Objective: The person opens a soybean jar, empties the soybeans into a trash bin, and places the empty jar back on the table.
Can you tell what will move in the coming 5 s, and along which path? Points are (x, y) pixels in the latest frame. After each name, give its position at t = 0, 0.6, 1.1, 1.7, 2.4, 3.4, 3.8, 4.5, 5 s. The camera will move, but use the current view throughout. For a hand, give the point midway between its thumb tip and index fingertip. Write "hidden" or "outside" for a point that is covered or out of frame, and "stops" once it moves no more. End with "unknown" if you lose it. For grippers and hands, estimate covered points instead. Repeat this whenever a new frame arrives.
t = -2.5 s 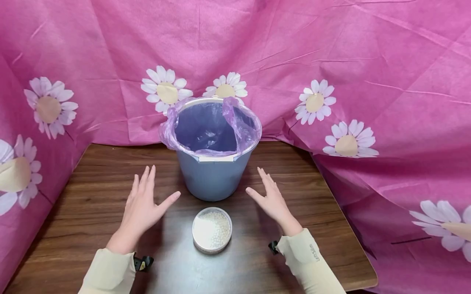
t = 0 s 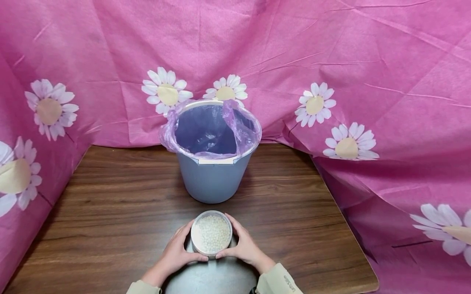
clear plastic jar: (211, 237) (212, 226) (212, 222) (210, 221) (211, 225) (212, 217) (212, 223) (213, 229) (213, 231)
round translucent lid: (211, 232) (212, 222) (212, 217) (211, 215) (211, 220) (212, 212) (212, 218) (214, 222) (214, 225)
yellow soybeans: (211, 234) (212, 225) (212, 220) (210, 219) (211, 223) (212, 215) (212, 222) (213, 227) (213, 230)
left hand: (205, 239) (207, 229) (209, 224) (210, 222) (211, 227) (210, 219) (210, 225) (209, 229) (209, 230)
right hand: (224, 236) (225, 225) (227, 218) (219, 220) (220, 225) (222, 220) (219, 224) (225, 228) (228, 229)

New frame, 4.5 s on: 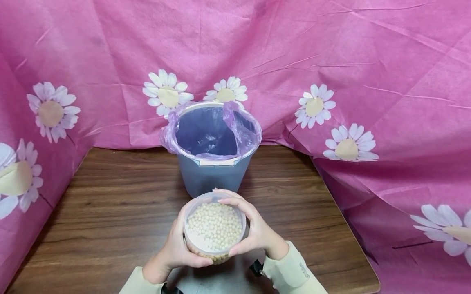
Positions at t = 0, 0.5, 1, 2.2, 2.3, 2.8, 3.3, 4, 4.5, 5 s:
clear plastic jar: (214, 229) (214, 232) (211, 231) (214, 222) (214, 223) (216, 229) (210, 216) (214, 219) (211, 217) (204, 216)
round translucent lid: (215, 223) (214, 225) (211, 224) (214, 219) (215, 219) (215, 224) (209, 211) (215, 213) (217, 209) (235, 199)
yellow soybeans: (214, 228) (214, 230) (211, 229) (214, 222) (214, 222) (215, 228) (210, 217) (214, 219) (211, 218) (204, 215)
left hand: (210, 229) (210, 231) (206, 227) (209, 226) (209, 226) (210, 229) (206, 221) (211, 222) (207, 220) (200, 219)
right hand: (226, 228) (229, 229) (232, 216) (229, 225) (230, 226) (234, 228) (238, 210) (226, 221) (232, 217) (248, 206)

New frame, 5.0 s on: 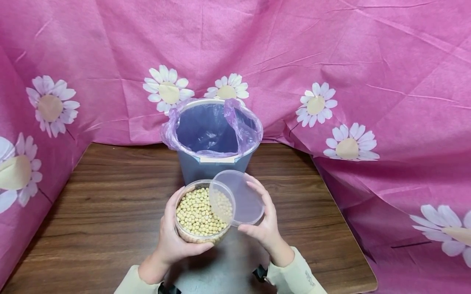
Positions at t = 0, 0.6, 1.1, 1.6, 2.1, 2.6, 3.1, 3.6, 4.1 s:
clear plastic jar: (205, 213) (193, 210) (186, 206) (172, 195) (161, 189) (159, 183) (160, 178) stops
round translucent lid: (237, 198) (258, 197) (251, 211) (249, 217) stops
yellow soybeans: (204, 212) (193, 209) (185, 205) (172, 193) (161, 187) (159, 181) (160, 177) stops
left hand: (200, 217) (190, 212) (181, 208) (167, 198) (156, 191) (155, 184) (157, 180) stops
right hand: (248, 205) (265, 204) (260, 213) (257, 220) (258, 222) (271, 183) (266, 142) (251, 122) (259, 121)

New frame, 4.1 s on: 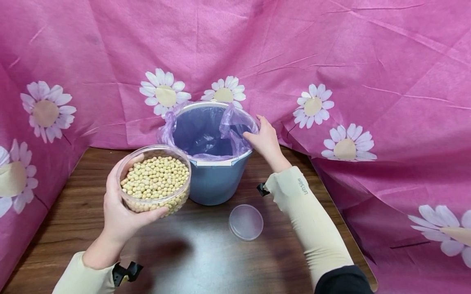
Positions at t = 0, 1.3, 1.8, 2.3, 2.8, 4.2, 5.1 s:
clear plastic jar: (155, 181) (146, 140) (151, 125) (156, 117) (157, 115) (161, 113) (164, 110)
yellow soybeans: (155, 180) (144, 144) (151, 128) (159, 123) (165, 121) (166, 121) (169, 120)
left hand: (153, 183) (145, 137) (153, 117) (161, 114) (164, 114) (167, 112) (169, 108)

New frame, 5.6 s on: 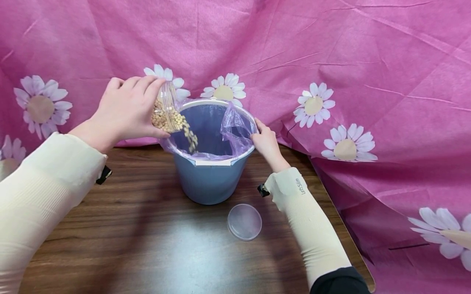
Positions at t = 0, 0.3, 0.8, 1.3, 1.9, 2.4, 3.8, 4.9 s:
clear plastic jar: (163, 109) (163, 107) (164, 108) (164, 107) (164, 105) (166, 103) (172, 98) (188, 108)
left hand: (168, 107) (168, 107) (169, 110) (166, 108) (167, 106) (171, 107) (175, 101) (190, 99)

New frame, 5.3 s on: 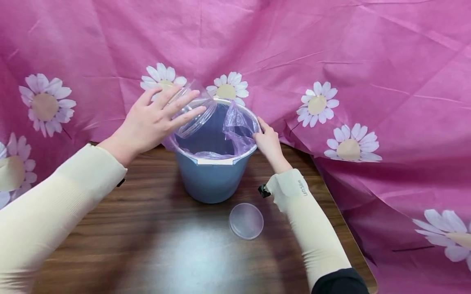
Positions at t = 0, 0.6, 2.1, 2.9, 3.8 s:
clear plastic jar: (191, 109) (171, 100) (167, 210) (175, 222) (186, 224)
left hand: (192, 104) (169, 104) (162, 217) (171, 228) (183, 231)
right hand: (262, 125) (267, 118) (246, 214) (244, 222) (245, 222)

